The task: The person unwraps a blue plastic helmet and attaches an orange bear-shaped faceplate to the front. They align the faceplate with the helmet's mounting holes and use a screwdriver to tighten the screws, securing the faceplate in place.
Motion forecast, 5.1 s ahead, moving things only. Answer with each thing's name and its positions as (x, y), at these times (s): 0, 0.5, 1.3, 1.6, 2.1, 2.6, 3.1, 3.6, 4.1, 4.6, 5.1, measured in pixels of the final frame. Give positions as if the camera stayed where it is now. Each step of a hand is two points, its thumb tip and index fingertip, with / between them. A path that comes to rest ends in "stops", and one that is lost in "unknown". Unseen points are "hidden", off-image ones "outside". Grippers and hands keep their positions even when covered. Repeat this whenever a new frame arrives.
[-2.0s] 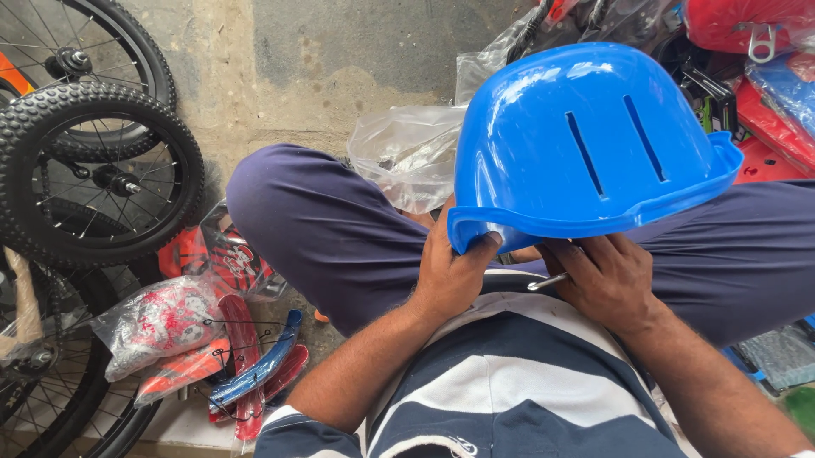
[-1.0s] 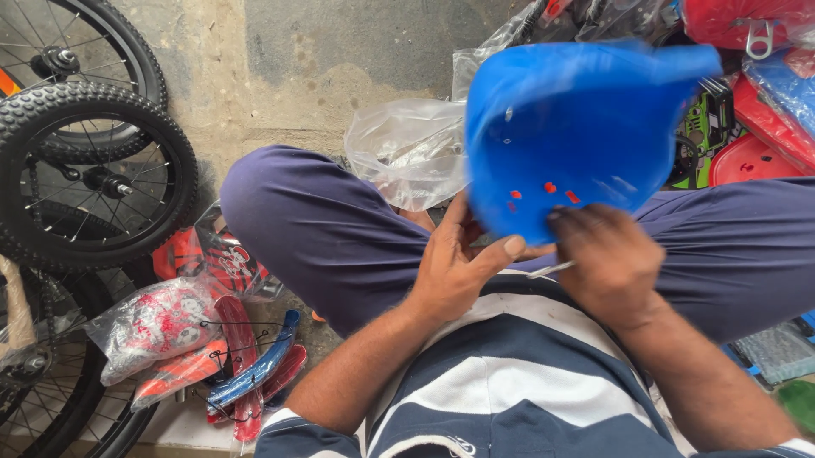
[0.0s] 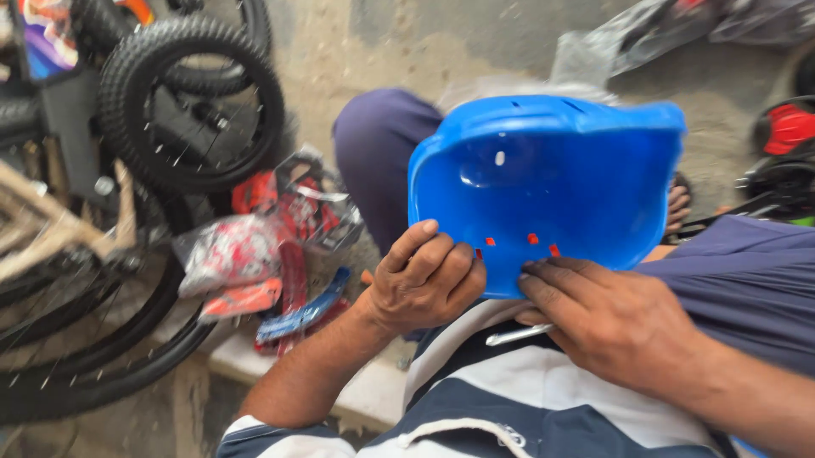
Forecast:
blue plastic helmet shell: (541, 193) (492, 187) (437, 289) (447, 272) (454, 273) (456, 273) (459, 273) (466, 272) (475, 294) (475, 306) (475, 309)
red-handled screwdriver: (525, 333) (439, 253) (542, 183) (477, 158) (457, 164) (452, 168) (446, 169) (480, 211) (520, 259) (525, 260) (520, 272)
left hand: (484, 260)/(480, 262) (355, 225)/(333, 219) (413, 217)/(428, 179) (422, 202)/(422, 163) (422, 217)/(419, 182) (424, 213)/(420, 191) (427, 214)/(421, 191) (423, 208)/(414, 178) (442, 235)/(455, 213) (447, 253)/(458, 232) (447, 252)/(459, 233)
right hand: (549, 310)/(530, 275) (457, 272)/(443, 234) (482, 157)/(465, 139) (479, 227)/(441, 170) (470, 223)/(433, 168) (459, 215)/(435, 190) (452, 214)/(432, 194) (512, 239)/(501, 189) (512, 270)/(490, 221) (515, 276)/(500, 232) (525, 277)/(507, 243)

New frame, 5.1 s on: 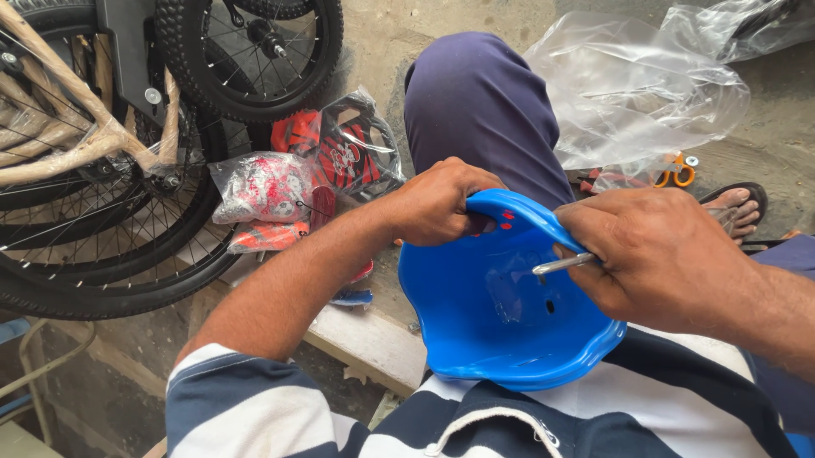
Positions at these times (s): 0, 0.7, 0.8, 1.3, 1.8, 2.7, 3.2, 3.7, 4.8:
blue plastic helmet shell: (512, 293) (519, 267) (533, 264) (588, 154) (602, 125) (619, 119) (621, 103) stops
orange bear faceplate: hidden hidden hidden (488, 103) (483, 128) (493, 130) (490, 112) (492, 103) (499, 87)
red-handled screwdriver: (570, 262) (591, 190) (629, 126) hidden hidden (549, 185) (568, 182) (560, 182) (560, 136)
left hand: (491, 229)/(507, 211) (485, 192)/(505, 166) (481, 188)/(504, 161) (489, 133)/(483, 97) (508, 151)/(492, 104) (523, 164)/(522, 113) (520, 148)/(498, 88) (524, 129)/(521, 99) (516, 132)/(518, 89)
right hand: (575, 269)/(563, 229) (571, 235)/(565, 178) (555, 207)/(541, 154) (589, 334)/(521, 269) (528, 162)/(530, 138) (530, 134)/(542, 97) (546, 110)/(541, 112) (524, 112)/(531, 105) (525, 136)/(525, 104)

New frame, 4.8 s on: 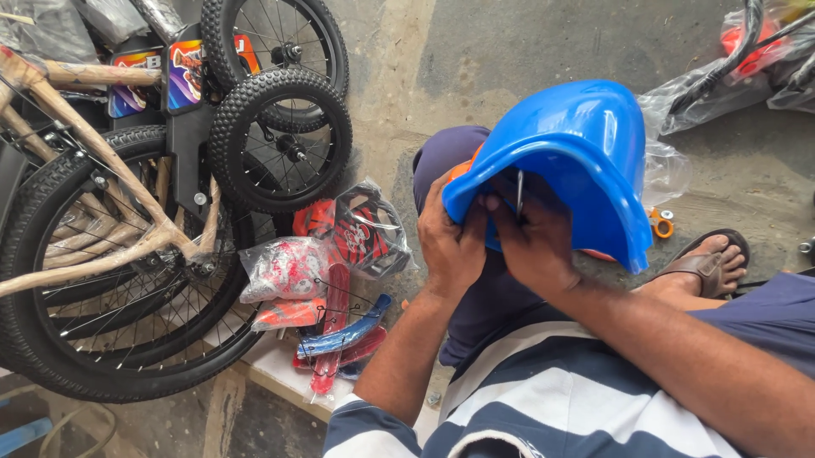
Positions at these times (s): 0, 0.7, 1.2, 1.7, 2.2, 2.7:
red-handled screwdriver: (520, 198) (514, 218) (509, 225) (514, 236) (528, 236) (667, 392)
left hand: (482, 198)/(477, 167) (481, 201)/(476, 172) (479, 204)/(476, 170) (483, 202)/(479, 177) (484, 199)/(473, 167) (471, 177)/(454, 146)
right hand: (492, 200)/(489, 176) (491, 207)/(482, 190) (492, 217)/(488, 204) (500, 170)/(497, 177) (517, 169)/(506, 174) (584, 346)/(581, 307)

